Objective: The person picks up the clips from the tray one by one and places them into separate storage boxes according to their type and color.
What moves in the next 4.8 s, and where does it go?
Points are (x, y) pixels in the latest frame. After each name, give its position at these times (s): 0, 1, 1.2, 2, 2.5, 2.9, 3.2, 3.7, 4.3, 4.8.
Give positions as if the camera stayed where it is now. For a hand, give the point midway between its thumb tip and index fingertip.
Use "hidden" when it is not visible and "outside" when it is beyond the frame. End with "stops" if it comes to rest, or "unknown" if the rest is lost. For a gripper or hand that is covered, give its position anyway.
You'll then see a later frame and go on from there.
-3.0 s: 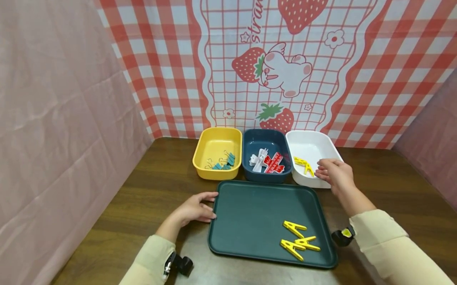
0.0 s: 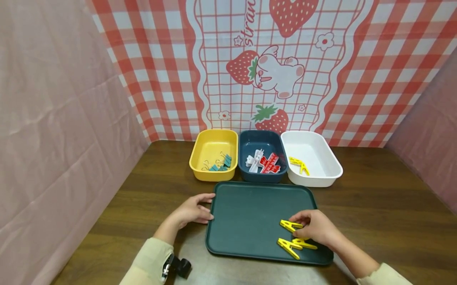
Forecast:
yellow clothespin: (290, 226) (290, 220) (290, 217) (292, 204) (299, 187) (303, 178) (305, 172) (307, 167) (310, 162) hidden
right hand: (294, 228) (294, 223) (294, 221) (295, 204) (303, 188) (308, 178) (310, 173) (312, 167) (314, 163) (315, 161)

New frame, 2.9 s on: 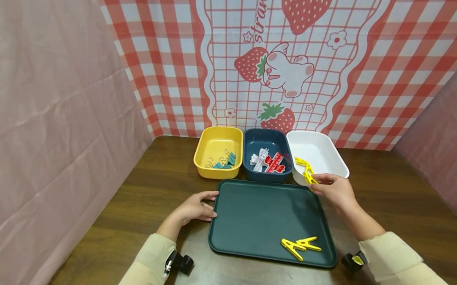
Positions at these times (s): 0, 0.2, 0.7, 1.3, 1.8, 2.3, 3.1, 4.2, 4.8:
yellow clothespin: (309, 179) (311, 173) (314, 168) (316, 164) hidden hidden hidden hidden hidden
right hand: (314, 180) (316, 175) (318, 169) (320, 164) (321, 162) (324, 162) (325, 167) (319, 184) (315, 195)

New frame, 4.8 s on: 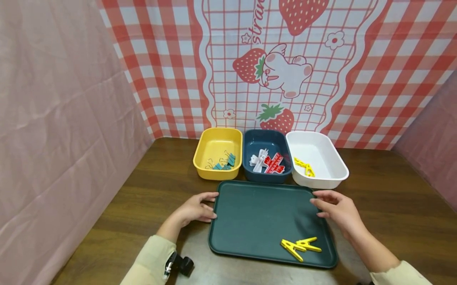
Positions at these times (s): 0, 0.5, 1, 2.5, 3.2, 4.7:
yellow clothespin: (307, 244) (307, 244) (307, 244) (304, 231) (306, 216) (310, 185)
right hand: (314, 195) (313, 206) (307, 225) (306, 229) (308, 215) (313, 182)

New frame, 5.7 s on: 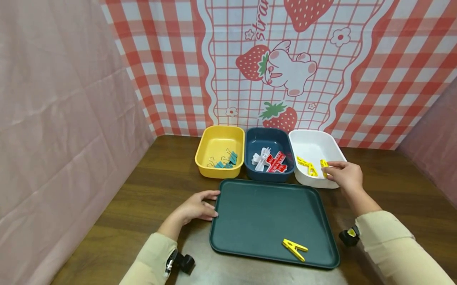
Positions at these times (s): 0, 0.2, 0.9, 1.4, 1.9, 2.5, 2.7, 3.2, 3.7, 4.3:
right hand: (328, 165) (329, 163) (330, 157) (335, 157) (335, 164) (326, 176) (322, 180) (313, 191) (300, 209) (293, 240)

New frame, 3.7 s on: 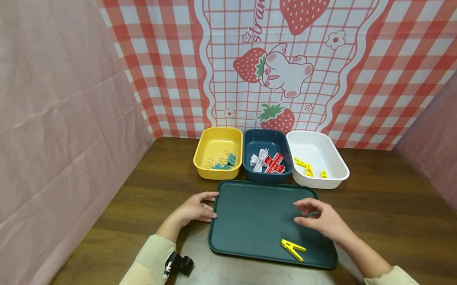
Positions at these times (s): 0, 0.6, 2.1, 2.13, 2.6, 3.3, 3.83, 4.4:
yellow clothespin: (292, 249) (291, 248) (292, 226) (292, 225) (297, 211) (308, 191) (312, 173) (315, 167)
right hand: (298, 209) (291, 240) (294, 225) (294, 223) (299, 208) (310, 188) (317, 174) (318, 165)

